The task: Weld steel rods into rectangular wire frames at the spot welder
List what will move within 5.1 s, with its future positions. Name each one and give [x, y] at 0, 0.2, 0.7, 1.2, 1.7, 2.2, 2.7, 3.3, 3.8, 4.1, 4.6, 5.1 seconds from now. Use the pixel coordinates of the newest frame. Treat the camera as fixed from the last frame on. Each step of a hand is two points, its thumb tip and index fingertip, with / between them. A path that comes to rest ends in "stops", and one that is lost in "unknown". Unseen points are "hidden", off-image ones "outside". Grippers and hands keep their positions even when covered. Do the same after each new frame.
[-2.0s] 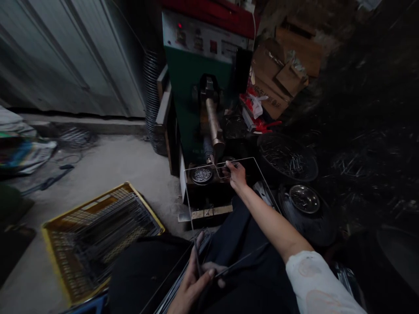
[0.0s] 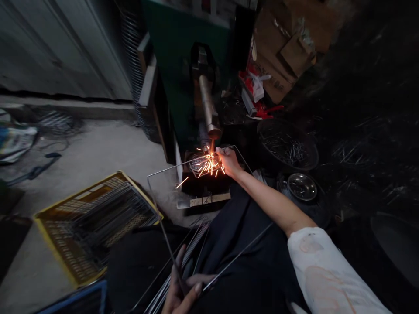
rectangular wire frame: [208, 209] [209, 206] [210, 205] [211, 205] [212, 205] [211, 208] [215, 197] [217, 189] [218, 183] [216, 178] [201, 131] [200, 126]
small U-shaped wire: [203, 163] [204, 164] [204, 164] [205, 165] [206, 167] [205, 166] [206, 158] [209, 147] [209, 146] [209, 141] [194, 102] [193, 98]
straight steel rod: hidden hidden hidden hidden [258, 199] [224, 206] [217, 195] [221, 189] [222, 185] [221, 180] [203, 132] [202, 127]
right hand: [214, 144]/[216, 153] [215, 144]/[218, 153] [289, 189]/[291, 188] unknown

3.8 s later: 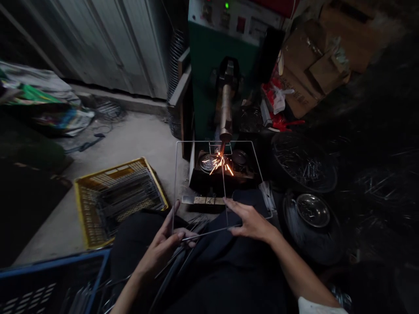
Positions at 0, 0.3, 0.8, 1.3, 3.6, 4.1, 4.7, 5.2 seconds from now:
rectangular wire frame: [221, 185] [220, 179] [216, 133] [216, 129] hidden hidden [215, 186] [201, 181]
small U-shaped wire: [220, 148] [220, 144] [214, 107] [215, 104] hidden hidden hidden hidden
straight steel rod: [225, 188] [224, 183] [217, 135] [218, 130] hidden hidden hidden hidden
short metal pin: hidden hidden hidden hidden hidden hidden [254, 176] [221, 169]
left hand: [184, 229]/[177, 206] [186, 220]/[177, 196] [185, 162]/[180, 143] [187, 154]/[181, 138] unknown
right hand: [231, 230]/[223, 197] [229, 219]/[224, 191] [229, 161]/[229, 149] [229, 155]/[231, 144] [308, 208]/[308, 207] [316, 204]/[313, 203] [253, 175]/[252, 176] [219, 165]/[221, 169]

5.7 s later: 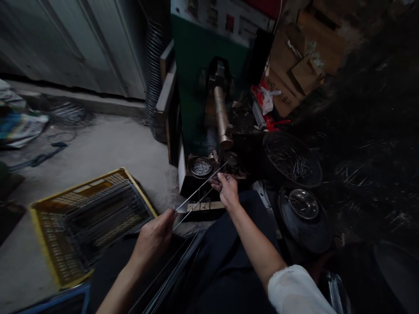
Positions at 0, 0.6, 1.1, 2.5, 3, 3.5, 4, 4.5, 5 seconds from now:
rectangular wire frame: [200, 192] [202, 185] [201, 184] hidden hidden hidden [219, 173] [220, 166] [218, 163]
short metal pin: [218, 174] [219, 166] [218, 164] hidden hidden hidden hidden hidden hidden
short metal pin: hidden hidden hidden hidden hidden [299, 191] [215, 177] [217, 172] [218, 166]
left hand: [176, 218]/[175, 223] [175, 214]/[177, 219] [175, 208]/[174, 215] unknown
right hand: [218, 172]/[219, 175] [220, 167]/[221, 170] [219, 164]/[220, 167] [303, 207]/[301, 205] [300, 206]/[297, 205] [298, 185]/[295, 189] [215, 177]/[217, 179] [219, 172]/[219, 173] [219, 168]/[221, 170]

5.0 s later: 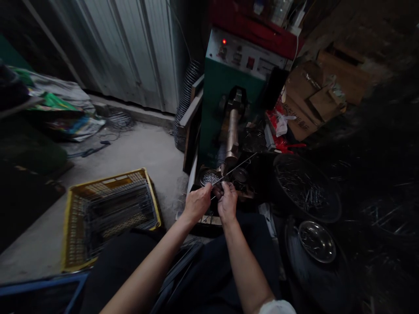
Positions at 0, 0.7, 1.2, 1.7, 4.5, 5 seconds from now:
rectangular wire frame: [224, 177] [230, 176] [234, 177] [101, 219] hidden hidden
left hand: [207, 191]/[210, 191] [213, 184]/[215, 185] [214, 183]/[214, 185] [105, 217]/[116, 212] unknown
right hand: [224, 182]/[225, 184] [230, 178]/[229, 181] [230, 183]/[228, 187] [199, 262]/[197, 264] [297, 197]/[297, 194] [313, 191]/[312, 188]

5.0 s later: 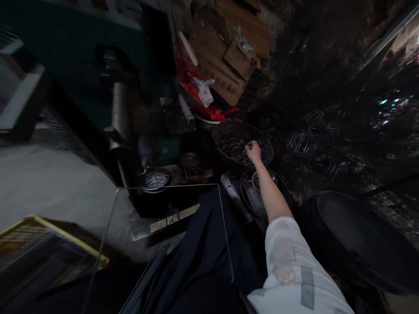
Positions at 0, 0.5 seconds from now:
small U-shaped wire: [247, 147] [219, 168]
right hand: [247, 148]/[247, 145] [228, 154]/[229, 159]

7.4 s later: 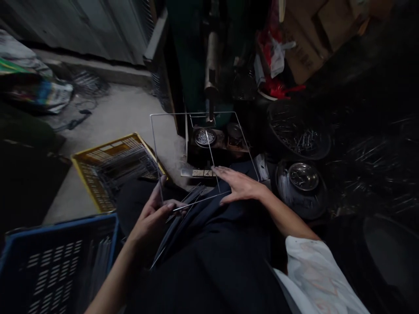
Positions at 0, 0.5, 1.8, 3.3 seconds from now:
rectangular wire frame: [202, 159] [206, 156] [211, 154] [201, 94]
small U-shaped wire: [203, 121] [205, 116] [207, 112] [198, 60]
straight steel rod: [213, 161] [213, 156] [216, 154] [205, 96]
left hand: [177, 206]/[166, 179] [175, 193]/[167, 174] [176, 189]/[170, 173] [171, 124]/[164, 104]
right hand: [222, 207]/[211, 169] [222, 192]/[212, 163] [226, 191]/[215, 163] [217, 127]/[218, 112]

